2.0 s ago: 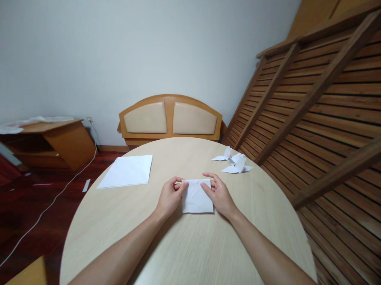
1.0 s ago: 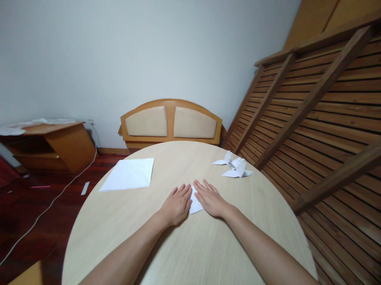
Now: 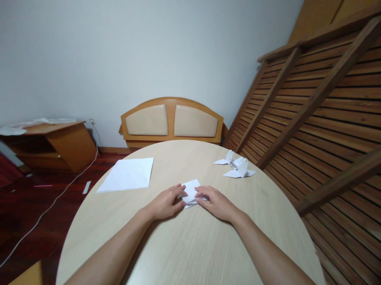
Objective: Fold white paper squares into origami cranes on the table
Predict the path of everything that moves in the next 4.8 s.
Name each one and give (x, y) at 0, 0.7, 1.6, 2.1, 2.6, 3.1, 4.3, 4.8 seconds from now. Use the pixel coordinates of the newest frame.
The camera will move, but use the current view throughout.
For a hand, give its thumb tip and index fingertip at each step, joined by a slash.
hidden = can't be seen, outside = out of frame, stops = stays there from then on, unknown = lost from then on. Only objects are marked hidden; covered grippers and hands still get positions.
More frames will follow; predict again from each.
left hand: (184, 204)/(189, 197) (184, 195)/(185, 189) (177, 188)/(183, 182) (190, 201)/(192, 189) (188, 202)/(194, 189) (191, 204)/(196, 191) (191, 206)/(193, 195) (191, 215)/(196, 195)
right hand: (196, 199)/(193, 198) (197, 194)/(197, 195) (186, 214)/(186, 190) (192, 211)/(202, 189) (195, 201)/(191, 187) (195, 201)/(194, 187) (209, 190)/(200, 189) (204, 194)/(198, 192)

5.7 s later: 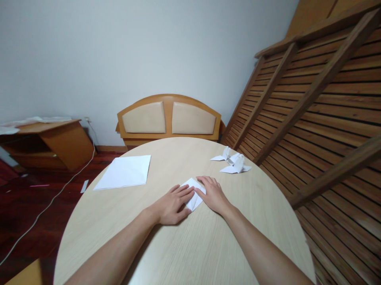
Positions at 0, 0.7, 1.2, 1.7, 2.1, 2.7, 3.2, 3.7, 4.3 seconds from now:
left hand: (190, 212)/(198, 191) (189, 203)/(197, 193) (189, 203)/(198, 193) (188, 203)/(197, 193) (189, 203)/(197, 193) (189, 200)/(194, 183) (188, 193)/(189, 181) (186, 193)/(188, 183) (183, 195)/(187, 188)
right hand: (196, 188)/(197, 178) (191, 215)/(194, 180) (195, 201)/(199, 181) (197, 190)/(194, 182) (193, 207)/(193, 182) (193, 193)/(190, 183) (194, 193)/(190, 183) (200, 195)/(194, 193) (202, 189)/(198, 190)

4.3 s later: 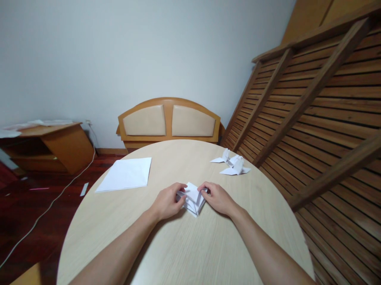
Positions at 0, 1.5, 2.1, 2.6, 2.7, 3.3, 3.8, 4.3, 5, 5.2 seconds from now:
white folded origami paper: (193, 199) (192, 206) (192, 206) (194, 208) (194, 208) (190, 212) (187, 216) (188, 218) (190, 227) (191, 230)
left hand: (184, 196)/(187, 189) (184, 189)/(182, 190) (186, 189)/(187, 190) (185, 191)/(186, 192) (184, 190)/(185, 191) (185, 189)/(187, 184) (187, 187)/(187, 191) (189, 190)/(189, 193) (194, 194)/(190, 197) (196, 194)/(191, 198)
right hand: (202, 190)/(198, 191) (195, 191)/(199, 197) (195, 189)/(199, 196) (198, 187)/(197, 187) (196, 188)/(197, 187) (191, 192)/(190, 193) (191, 193)/(192, 190) (192, 189)/(191, 187) (190, 191)/(192, 193) (190, 192)/(190, 191)

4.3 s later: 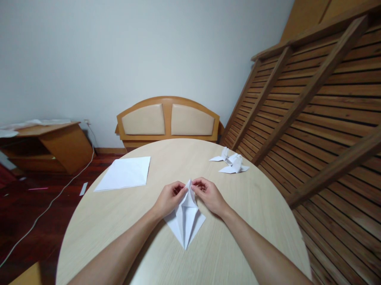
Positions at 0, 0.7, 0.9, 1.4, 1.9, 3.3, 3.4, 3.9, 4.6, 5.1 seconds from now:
white folded origami paper: (187, 216) (189, 225) (189, 228) (192, 229) (189, 212) (189, 191) (188, 192) (190, 191) (191, 190) (189, 186)
left hand: (188, 188)/(188, 192) (193, 192)/(189, 196) (194, 192)/(190, 196) (193, 195)/(190, 198) (184, 184)/(181, 188) (185, 200)/(188, 186) (186, 199)/(184, 184) (186, 199)/(190, 184) (187, 200)/(190, 188) (184, 197)/(185, 185)
right hand: (190, 187)/(190, 185) (189, 190)/(191, 192) (188, 190)/(189, 190) (193, 185)/(191, 186) (185, 205)/(188, 195) (184, 204)/(186, 186) (185, 206)/(188, 186) (192, 202)/(189, 184) (189, 204)/(192, 183) (192, 202)/(190, 187)

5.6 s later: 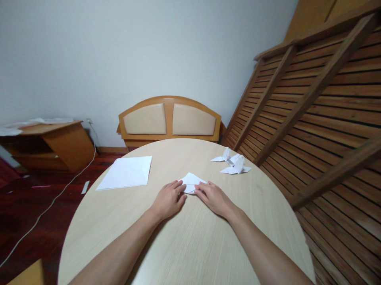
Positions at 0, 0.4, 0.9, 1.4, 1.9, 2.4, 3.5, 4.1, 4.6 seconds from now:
white folded origami paper: (190, 184) (190, 183) (192, 184) (193, 191) (191, 191) (191, 190) (186, 185) (191, 189) (193, 191)
left hand: (185, 196)/(187, 187) (181, 187)/(183, 189) (176, 180)/(174, 172) (185, 201)/(194, 187) (184, 201)/(192, 191) (187, 198)/(192, 195) (182, 193)/(187, 191) (186, 197)/(190, 196) (187, 200)/(193, 198)
right hand: (196, 190)/(194, 193) (196, 189)/(195, 181) (203, 178)/(201, 177) (202, 185)/(200, 179) (198, 189)/(193, 188) (196, 206)/(194, 194) (188, 205)/(186, 185) (199, 191)/(201, 180) (198, 193)/(193, 182)

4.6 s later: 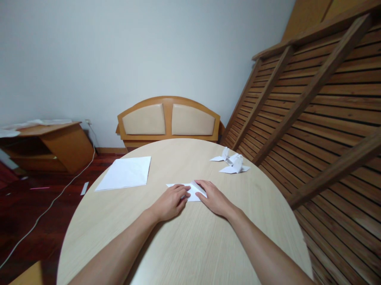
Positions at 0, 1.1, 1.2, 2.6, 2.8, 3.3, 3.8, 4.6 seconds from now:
white folded origami paper: (192, 191) (187, 188) (187, 188) (185, 188) (184, 188) (185, 188) (188, 190) (192, 198)
left hand: (185, 200)/(192, 198) (180, 194)/(188, 186) (178, 193)/(187, 186) (184, 192)/(182, 182) (183, 192)/(183, 182) (184, 193)/(184, 182) (186, 196)/(190, 186) (189, 194)/(188, 195)
right hand: (197, 193)/(192, 182) (201, 196)/(194, 187) (201, 198)/(193, 189) (202, 202)/(198, 205) (207, 204)/(203, 208) (206, 203)/(198, 207) (202, 203)/(198, 209) (195, 196)/(188, 186)

